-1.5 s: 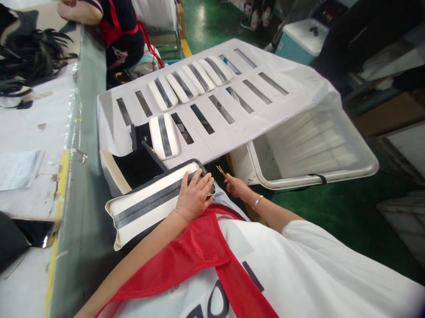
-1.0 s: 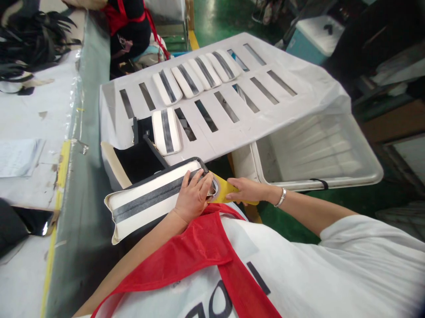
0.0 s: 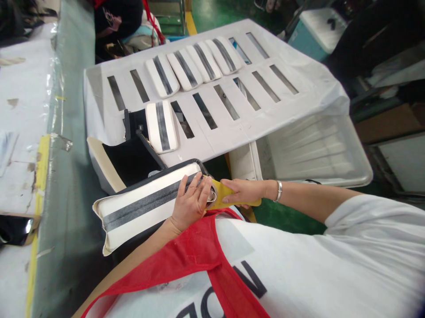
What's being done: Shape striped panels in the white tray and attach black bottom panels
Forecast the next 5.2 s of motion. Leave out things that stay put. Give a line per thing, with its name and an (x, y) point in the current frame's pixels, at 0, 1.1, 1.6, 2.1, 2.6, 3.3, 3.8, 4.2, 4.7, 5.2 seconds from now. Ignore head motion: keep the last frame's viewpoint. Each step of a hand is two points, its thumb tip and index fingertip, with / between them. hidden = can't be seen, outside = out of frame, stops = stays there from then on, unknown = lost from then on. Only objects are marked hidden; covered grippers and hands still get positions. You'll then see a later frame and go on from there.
yellow forked tool: (226, 193) (220, 194) (222, 196) (221, 196) (221, 202) (220, 211) (216, 221) (253, 170) (219, 164) (199, 146)
black bag with white striped base: (150, 205) (151, 204) (152, 204) (152, 203) (151, 200) (154, 193) (150, 198) (151, 214) (148, 209) (145, 208)
left hand: (206, 198)/(213, 178) (207, 197)/(211, 179) (200, 208)/(210, 196) (212, 208)/(209, 188) (214, 205)/(204, 176) (234, 180)/(225, 182) (233, 183)/(228, 173) (200, 212)/(200, 197) (203, 212)/(207, 200) (201, 217)/(205, 204)
right hand: (224, 203)/(224, 194) (219, 202)/(219, 196) (218, 204)/(216, 197) (216, 203)/(214, 199) unknown

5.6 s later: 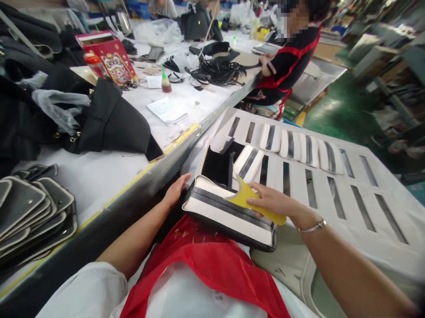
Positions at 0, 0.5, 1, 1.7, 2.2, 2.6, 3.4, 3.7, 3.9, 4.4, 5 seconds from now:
yellow forked tool: (251, 199) (226, 179) (217, 192) (214, 194) (214, 195) (229, 190) (210, 175) (208, 174) (206, 173) (210, 176) (221, 187)
left hand: (184, 175)/(190, 175) (202, 176)/(199, 180) (200, 175)/(196, 180) (200, 175)/(197, 181) (198, 171)/(204, 180) (198, 173)/(208, 178) (185, 169)/(197, 177) unknown
right hand: (247, 200)/(245, 194) (221, 170)/(231, 177) (210, 183)/(220, 186) (208, 184)/(216, 189) (209, 184)/(216, 190) (225, 179)/(232, 183) (197, 168)/(204, 173) (192, 170)/(200, 173) (191, 172)/(198, 174) (194, 175)/(201, 177) (207, 177)/(215, 184)

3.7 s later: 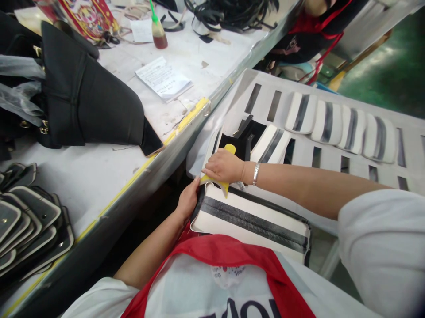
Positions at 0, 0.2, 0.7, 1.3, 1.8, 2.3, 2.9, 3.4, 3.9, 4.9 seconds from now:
yellow forked tool: (222, 175) (220, 174) (225, 178) (239, 192) (243, 198) (210, 272) (173, 241) (183, 238) (190, 236) (196, 238)
right hand: (202, 171)/(211, 171) (200, 176)/(209, 174) (204, 178)/(213, 177) (221, 180)/(231, 185) (225, 186)/(241, 190) (206, 261)/(205, 258) (178, 236)/(176, 236) (186, 234)/(184, 244) (195, 236)/(186, 237) (199, 237)/(192, 238)

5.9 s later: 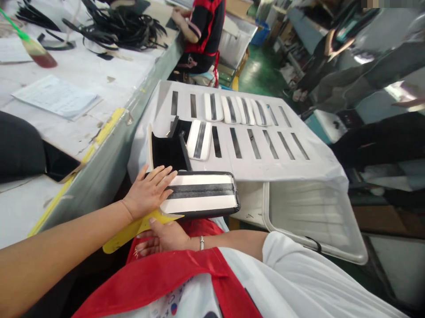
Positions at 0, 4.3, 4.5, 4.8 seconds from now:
yellow forked tool: (138, 228) hidden (165, 143) (170, 171)
black bag with white striped base: (196, 193) (185, 194) (183, 197) (171, 203)
left hand: (170, 188)/(176, 173) (157, 174)/(162, 171) (158, 174)/(162, 173) (139, 179)/(138, 163)

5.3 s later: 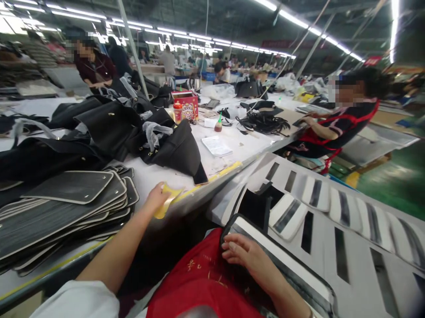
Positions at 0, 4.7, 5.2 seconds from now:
right hand: (228, 241)/(224, 240) outside outside

